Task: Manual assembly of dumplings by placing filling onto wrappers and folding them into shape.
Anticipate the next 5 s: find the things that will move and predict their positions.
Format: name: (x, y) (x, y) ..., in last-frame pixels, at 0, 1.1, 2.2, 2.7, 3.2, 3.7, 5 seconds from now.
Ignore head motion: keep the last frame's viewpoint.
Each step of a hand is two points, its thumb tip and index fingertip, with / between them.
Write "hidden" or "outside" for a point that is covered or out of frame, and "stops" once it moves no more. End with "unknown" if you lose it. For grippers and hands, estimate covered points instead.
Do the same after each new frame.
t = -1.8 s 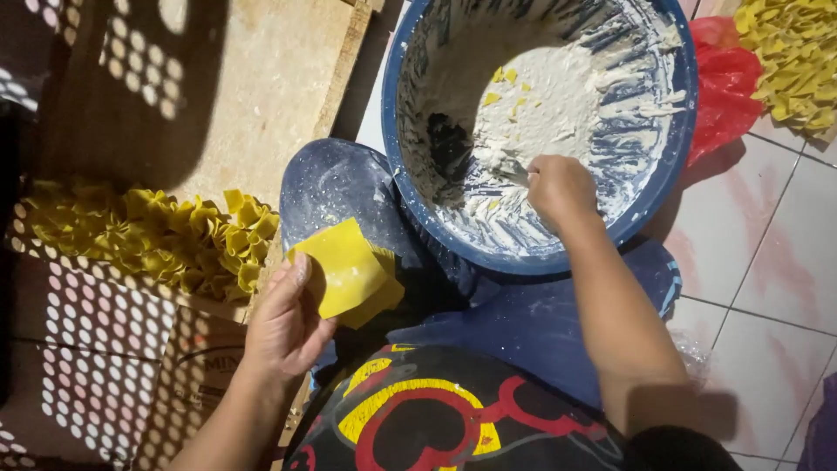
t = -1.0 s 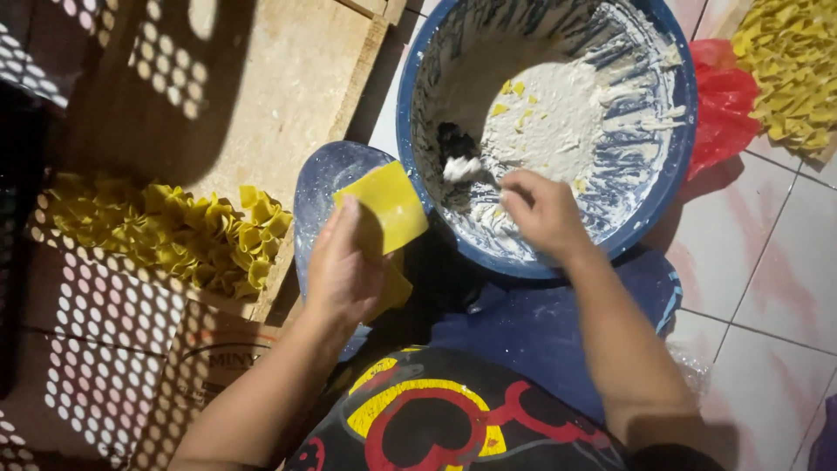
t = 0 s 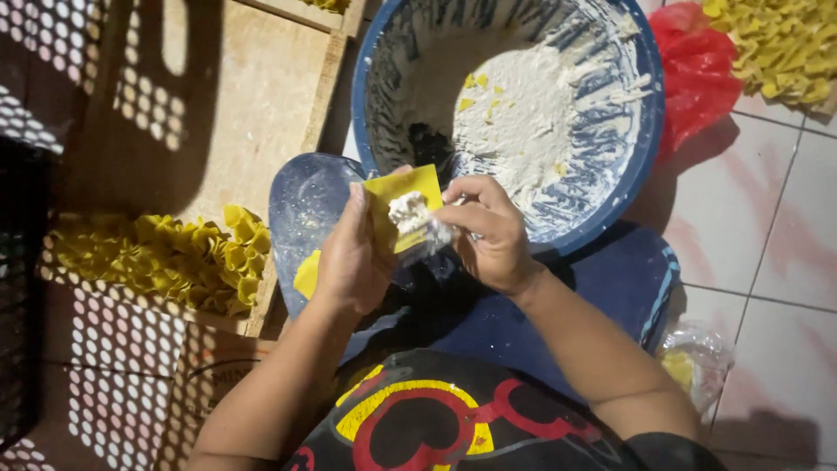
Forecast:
metal fork: (442, 234) (456, 248) (463, 218) (476, 179) (474, 182) (473, 182) (508, 156)
yellow dumpling wrapper: (404, 209) (431, 229) (444, 227) (208, 209) (216, 207) (231, 220) hidden
left hand: (354, 179)/(405, 168) (440, 232)/(438, 213) (438, 245)/(444, 215) (210, 211)/(200, 207) (219, 205)/(210, 207) (234, 224)/(223, 219) (343, 317)/(343, 305)
right hand: (439, 223)/(431, 215) (442, 229)/(435, 228) (452, 227)/(449, 221) (472, 208)/(466, 194) (466, 207)/(462, 207) (464, 205)/(464, 210) (534, 172)/(533, 171)

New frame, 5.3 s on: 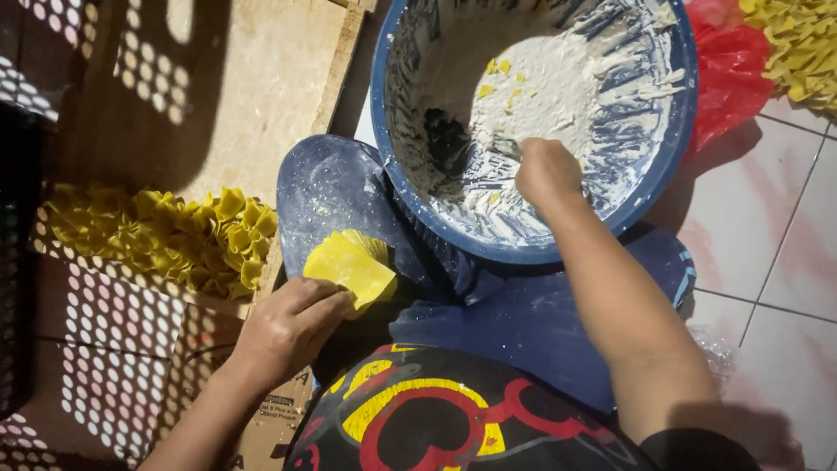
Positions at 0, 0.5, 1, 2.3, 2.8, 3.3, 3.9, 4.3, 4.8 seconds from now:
metal fork: (510, 149) (501, 152) hidden (437, 195) (437, 191) (436, 222) (469, 217) (434, 230) (479, 192)
yellow dumpling wrapper: (353, 270) (304, 229) (315, 235) (408, 188) (372, 175) (436, 201) (434, 217) (429, 217) (449, 218)
left hand: (344, 305)/(348, 298) (262, 229)/(275, 208) (292, 237)/(295, 218) (364, 169)/(396, 157) (323, 168)/(353, 157) (410, 188)/(449, 193) (427, 215)/(439, 201) (438, 226)/(438, 204) (439, 225)/(437, 203)
right hand: (528, 164)/(525, 164) (525, 163)/(515, 160) (519, 180)/(516, 183) (454, 215)/(451, 204) (463, 206)/(458, 200) (433, 211)/(435, 202) (448, 212)/(448, 210) (443, 217)/(433, 214) (458, 216)/(453, 206)

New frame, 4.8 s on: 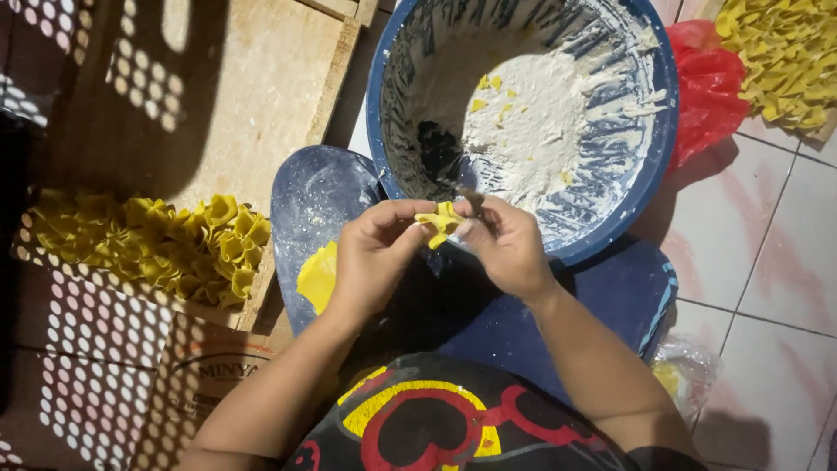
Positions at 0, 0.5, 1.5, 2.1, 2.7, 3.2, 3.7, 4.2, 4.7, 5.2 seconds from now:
metal fork: (471, 199) (452, 231) (454, 200) (492, 157) (475, 175) (436, 206) (444, 221) (453, 200) (429, 229) (477, 200)
yellow dumpling wrapper: (441, 224) (444, 243) hidden hidden hidden hidden hidden hidden hidden hidden
yellow dumpling wrapper: hidden hidden (355, 273) (362, 275) (349, 263) (402, 203) (416, 205) (424, 212) (426, 219) (447, 222)
left hand: (431, 230)/(430, 209) (442, 258)/(447, 236) (211, 203)/(206, 203) (352, 317)/(364, 303) (325, 276)/(330, 289) (362, 191)/(391, 184) (367, 181)/(411, 181) (382, 197)/(421, 195) (439, 240)/(434, 204) (443, 227)/(439, 209)
right hand: (450, 222)/(446, 213) (443, 236)/(442, 233) (459, 211)/(457, 202) (516, 182)/(511, 176) (497, 196)/(483, 188) (458, 230)/(449, 211) (438, 233)/(440, 206) (434, 215)/(437, 206) (431, 224)/(428, 220) (455, 230)/(457, 211)

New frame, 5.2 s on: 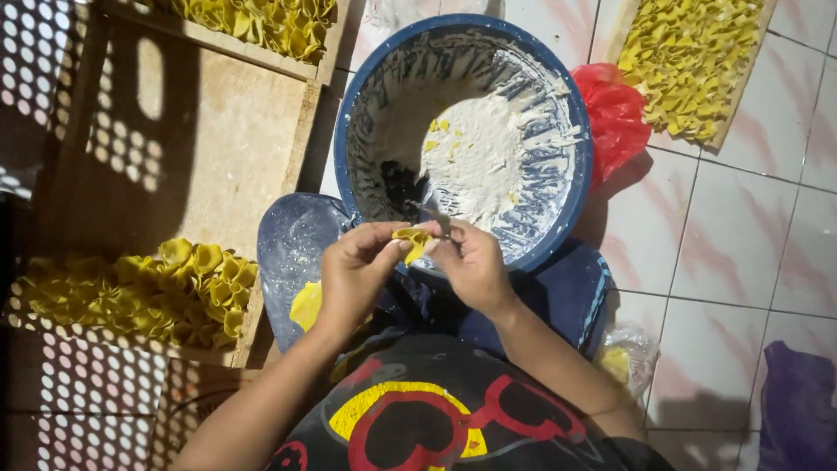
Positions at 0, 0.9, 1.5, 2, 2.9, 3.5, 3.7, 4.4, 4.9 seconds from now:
metal fork: (439, 220) (439, 212) (455, 183) (439, 188) (411, 210) (387, 233) (371, 247) (372, 241) (393, 200)
yellow dumpling wrapper: (415, 242) (150, 235) (173, 243) hidden hidden hidden hidden hidden hidden
yellow dumpling wrapper: hidden (342, 300) (342, 300) (341, 296) (320, 232) (344, 211) (367, 224) (376, 241) (382, 240)
left hand: (411, 246)/(405, 230) (141, 243)/(130, 229) (183, 265)/(161, 238) (354, 327)/(353, 317) (284, 241)/(288, 228) (300, 213)/(318, 200) (319, 214)/(350, 206) (363, 243)/(366, 225) (358, 245)/(361, 225)
right hand: (422, 248)/(422, 231) (442, 238)/(440, 239) (475, 203)/(471, 194) (456, 205)/(452, 199) (428, 224)/(421, 213) (408, 245)/(400, 230) (369, 245)/(368, 235) (361, 245)/(359, 243) (392, 229)/(382, 221)

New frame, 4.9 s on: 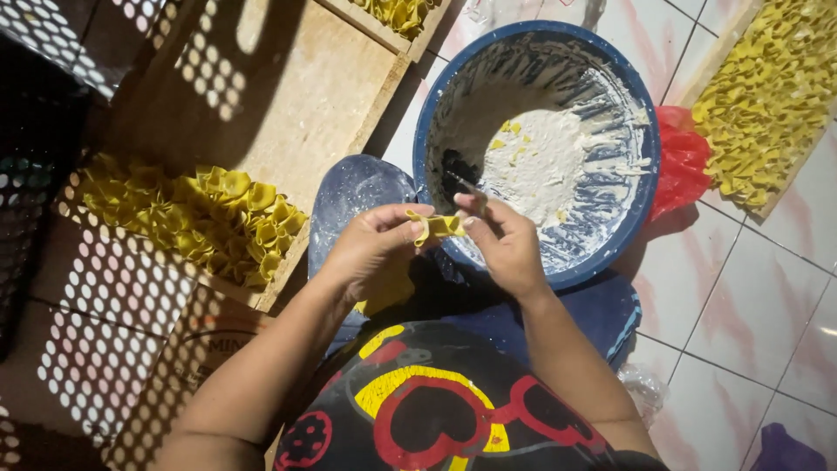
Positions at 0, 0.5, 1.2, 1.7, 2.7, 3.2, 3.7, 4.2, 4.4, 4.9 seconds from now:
metal fork: (471, 191) (460, 207) (481, 195) (490, 198) (488, 175) (486, 182) (453, 201) (453, 219) (443, 222) (472, 204)
yellow dumpling wrapper: (437, 228) (440, 225) (263, 176) (197, 169) hidden hidden hidden hidden hidden hidden
yellow dumpling wrapper: hidden hidden (386, 277) (386, 277) (382, 271) (374, 267) (380, 196) (395, 181) (426, 206) (431, 209)
left hand: (429, 226)/(431, 208) (429, 236)/(439, 206) (268, 173)/(258, 167) (180, 169)/(180, 164) (392, 308)/(396, 291) (372, 285)/(373, 279) (370, 182)/(362, 185) (355, 168)/(378, 164) (389, 180)/(412, 189) (408, 208)/(428, 207)
right hand: (463, 219)/(454, 209) (437, 236)/(443, 218) (471, 218)/(467, 211) (486, 224)/(482, 224) (500, 195)/(494, 190) (492, 195)/(485, 191) (465, 222)/(463, 208) (473, 232)/(467, 214) (438, 221)/(444, 208) (440, 210)/(448, 205)

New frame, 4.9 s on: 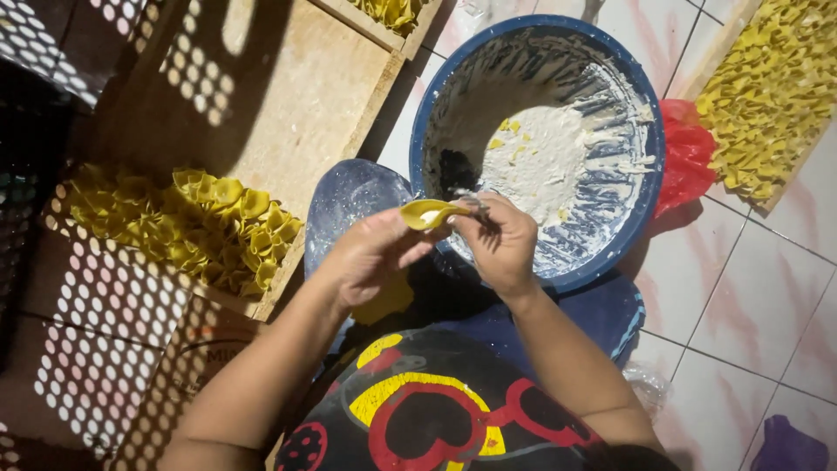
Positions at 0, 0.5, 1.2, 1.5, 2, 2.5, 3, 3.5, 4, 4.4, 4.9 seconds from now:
metal fork: (473, 209) (417, 233) (453, 194) (431, 203) (470, 206) (463, 202) (469, 200) (493, 180) (486, 179) (481, 185) (473, 194)
yellow dumpling wrapper: (432, 213) (424, 231) (440, 220) (436, 224) (302, 201) (137, 191) hidden hidden hidden hidden hidden
yellow dumpling wrapper: hidden hidden hidden hidden (383, 284) (383, 284) (383, 284) (383, 284) (392, 281) (378, 277) (383, 203)
left hand: (409, 214)/(429, 212) (425, 239)/(426, 212) (431, 229)/(436, 210) (437, 235)/(441, 212) (306, 207)/(298, 187) (143, 179)/(150, 191) (168, 163)/(135, 142) (308, 238)/(305, 242) (406, 322)/(409, 306) (364, 288)/(370, 283) (377, 199)/(383, 190)
right hand: (441, 216)/(450, 211) (441, 225)/(425, 220) (431, 234)/(442, 213) (439, 221)/(437, 220) (465, 227)/(471, 218) (467, 224)/(471, 219) (469, 220)/(474, 215) (505, 200)/(500, 188) (499, 190)/(488, 176) (491, 189)/(486, 178) (492, 221)/(482, 207)

